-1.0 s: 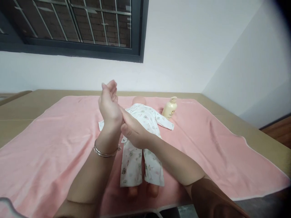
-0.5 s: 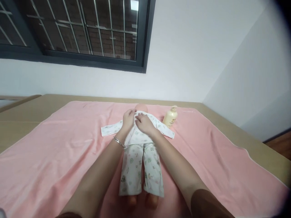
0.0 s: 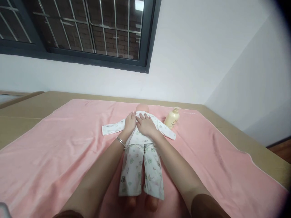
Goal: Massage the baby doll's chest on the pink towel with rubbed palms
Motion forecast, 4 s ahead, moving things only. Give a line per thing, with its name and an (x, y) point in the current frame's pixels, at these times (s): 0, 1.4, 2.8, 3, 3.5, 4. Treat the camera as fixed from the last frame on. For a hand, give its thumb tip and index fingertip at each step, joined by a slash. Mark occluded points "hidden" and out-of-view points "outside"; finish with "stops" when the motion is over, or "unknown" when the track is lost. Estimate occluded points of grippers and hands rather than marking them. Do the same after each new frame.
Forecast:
left hand: (133, 112)/(137, 114) (138, 114)/(140, 115) (142, 116)/(140, 116) (142, 117)/(139, 115) (143, 119)/(140, 122) (144, 120)/(142, 117)
right hand: (136, 123)/(135, 116) (141, 119)/(140, 114) (145, 117)/(146, 120) (145, 117)/(146, 120) (146, 119)/(146, 123) (146, 117)/(146, 120)

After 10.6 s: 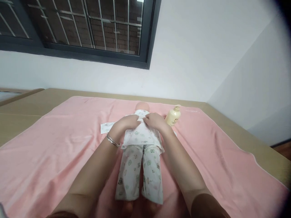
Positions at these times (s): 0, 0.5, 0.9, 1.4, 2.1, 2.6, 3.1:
left hand: (141, 122)/(140, 122) (143, 119)/(141, 115) (141, 117)/(140, 121) (143, 119)/(141, 118) (140, 115)/(140, 113) (140, 116)/(140, 113) (140, 108)/(142, 111)
right hand: (144, 118)/(146, 122) (144, 116)/(145, 116) (145, 118)/(145, 121) (144, 118)/(144, 120) (142, 115)/(145, 115) (141, 116)/(145, 115) (142, 112)/(139, 106)

